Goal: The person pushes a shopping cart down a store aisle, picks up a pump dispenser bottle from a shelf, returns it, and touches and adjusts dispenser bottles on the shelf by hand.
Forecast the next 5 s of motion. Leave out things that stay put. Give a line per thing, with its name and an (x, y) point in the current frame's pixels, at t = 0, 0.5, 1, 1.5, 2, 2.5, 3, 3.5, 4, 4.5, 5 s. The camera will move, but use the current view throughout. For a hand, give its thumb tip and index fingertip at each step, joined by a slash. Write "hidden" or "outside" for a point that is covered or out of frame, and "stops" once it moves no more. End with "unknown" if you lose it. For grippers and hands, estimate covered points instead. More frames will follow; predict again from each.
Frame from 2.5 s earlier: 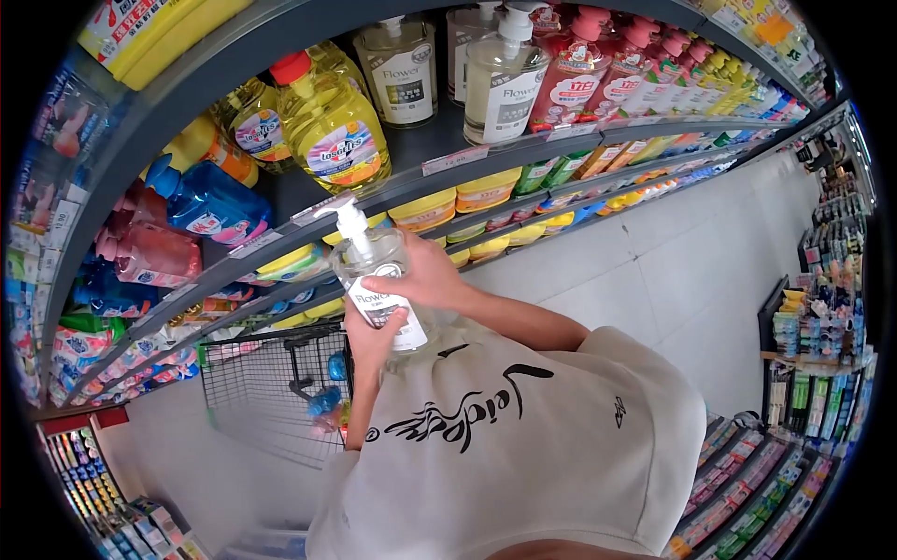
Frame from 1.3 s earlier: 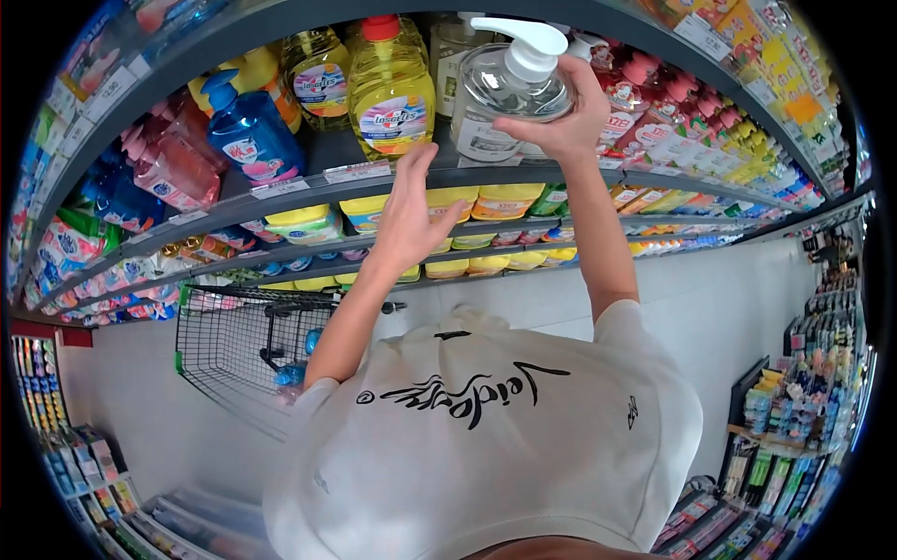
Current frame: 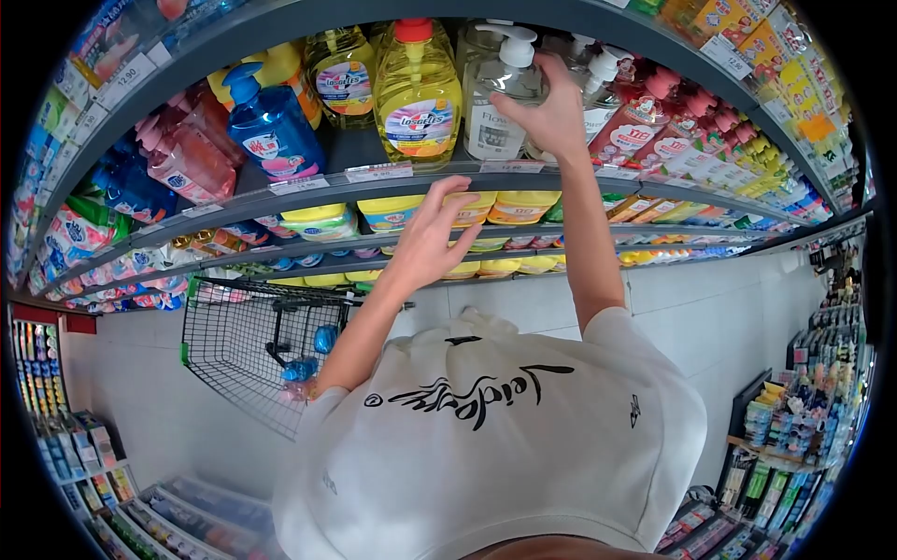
left hand: (475, 227)/(474, 197) (475, 244)/(479, 220) (481, 268)/(488, 247) (481, 272)/(487, 256) (482, 272)/(487, 258) (486, 272)/(489, 258) (488, 272)/(493, 260) (489, 272)/(494, 259) (647, 88)/(644, 67) (633, 73)/(619, 56) (608, 61)/(599, 51)
right hand: (491, 98)/(530, 55) (495, 52)/(533, 48) (498, 46)/(533, 41) (495, 49)/(530, 40) (530, 51)/(561, 45) (617, 67)/(624, 55) (596, 49)/(623, 68) (598, 54)/(631, 59) (585, 71)/(607, 71) (583, 87)/(631, 67) (575, 95)/(632, 78)

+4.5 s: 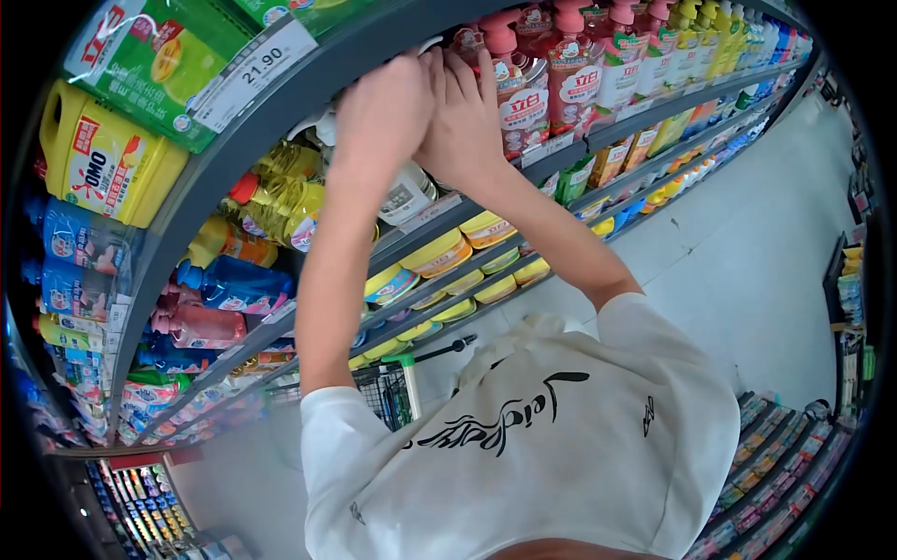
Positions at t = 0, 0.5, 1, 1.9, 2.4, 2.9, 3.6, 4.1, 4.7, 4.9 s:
clear Flower pump bottle: hidden hidden hidden (427, 131) (426, 127) (429, 124) (434, 131) (443, 138) stops
left hand: (429, 64)/(415, 54) (413, 67)/(400, 64) (429, 58)/(409, 78) (409, 63)/(420, 41) (407, 70)/(423, 49) (415, 53)/(400, 50) (422, 62)/(405, 49) (416, 64)/(412, 46) (424, 61)/(434, 43) (430, 57)/(434, 46)
right hand: (404, 117)/(429, 57) (405, 129)/(445, 63) (411, 129)/(444, 66) (403, 131)/(440, 66) (404, 130)/(439, 65) (405, 130)/(440, 64) (403, 120)/(439, 71) (410, 91)/(431, 77) stops

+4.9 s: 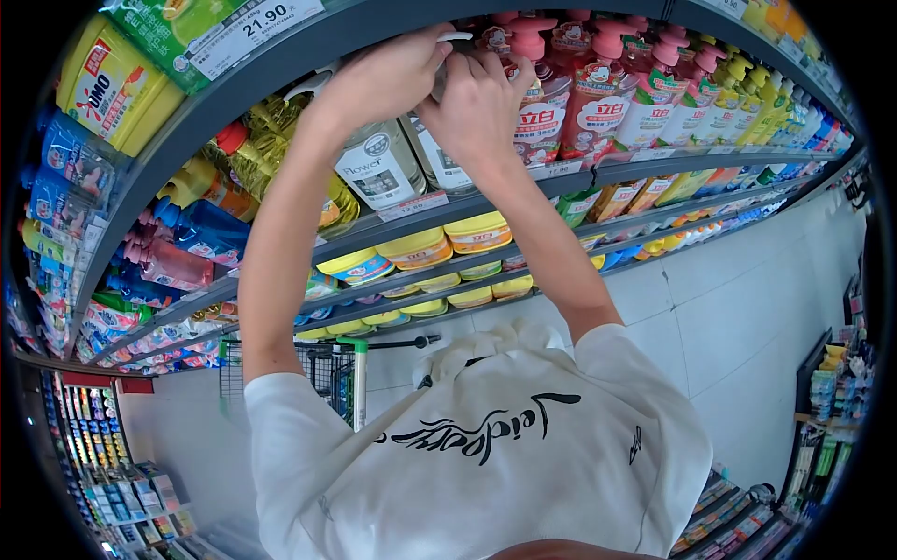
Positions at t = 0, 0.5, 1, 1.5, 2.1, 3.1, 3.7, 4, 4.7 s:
left hand: (447, 46)/(456, 36) (455, 33)/(455, 33) (454, 30)/(461, 44) (456, 33)/(437, 30) (437, 32)/(418, 37) (429, 114)/(397, 82) (457, 88)/(398, 62) (465, 93)/(399, 64) (464, 91)/(405, 66)
right hand: (424, 82)/(450, 70) (426, 87)/(445, 62) (428, 85)/(447, 63) (421, 77)/(448, 68) (411, 78)/(448, 70) (441, 47)/(432, 27) (426, 54)/(403, 46) (414, 57)/(397, 45) (385, 52)/(380, 28)

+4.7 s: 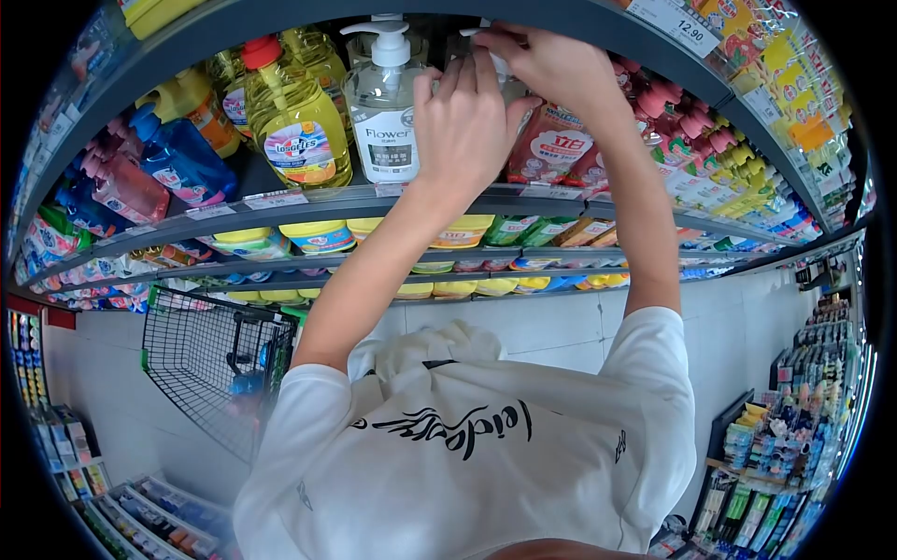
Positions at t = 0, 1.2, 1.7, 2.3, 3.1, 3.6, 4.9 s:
left hand: (527, 99)/(486, 52) (386, 45)/(391, 23) (377, 44)/(400, 18) (382, 42)/(405, 19) (381, 41)/(409, 22) (330, 232)/(334, 214) (303, 319)/(299, 333)
right hand: (486, 32)/(486, 7) (420, 154)/(435, 100) (359, 130)/(387, 62) (388, 117)/(387, 71) (391, 119)/(386, 72) (373, 130)/(382, 70) (431, 164)/(443, 148)

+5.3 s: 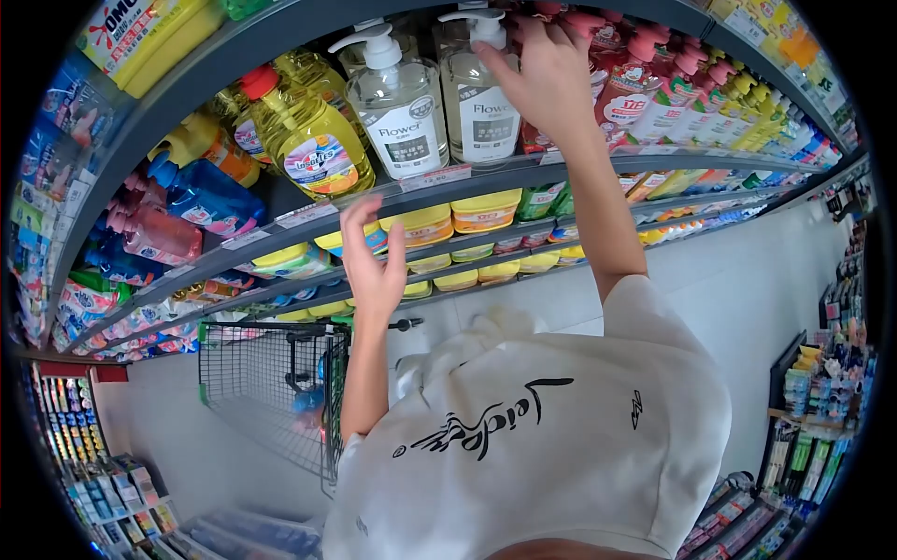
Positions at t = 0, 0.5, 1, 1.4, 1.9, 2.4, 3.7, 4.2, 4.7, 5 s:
left hand: (397, 223)/(377, 201) (427, 136)/(353, 117) (450, 121)/(348, 106) (447, 125)/(348, 106) (434, 130)/(341, 106) (370, 122)/(312, 88) (423, 149)/(395, 105) (396, 160)/(371, 128) (332, 142)/(322, 116) (319, 126)/(313, 95)
right hand: (481, 46)/(515, 27) (463, 46)/(507, 43) (465, 45)/(506, 39) (472, 43)/(514, 42) (460, 51)/(500, 43) (475, 41)/(504, 18) outside unknown

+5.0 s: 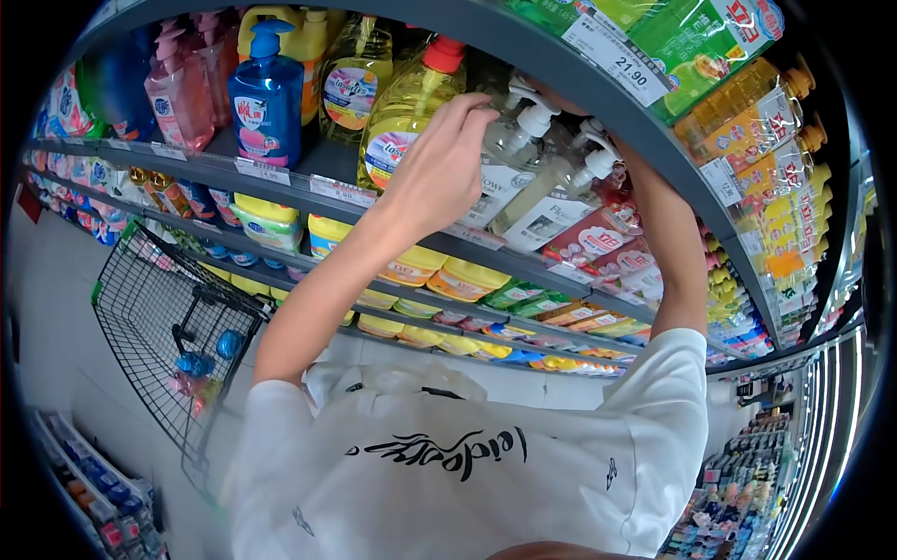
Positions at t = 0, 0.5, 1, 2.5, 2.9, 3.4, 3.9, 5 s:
left hand: (472, 140)/(490, 114) (470, 155)/(489, 130) (473, 164)/(485, 138) (548, 159)/(518, 126) (549, 159)/(513, 135) (550, 159)/(513, 135) (552, 156)/(520, 115) (534, 195)/(486, 115)

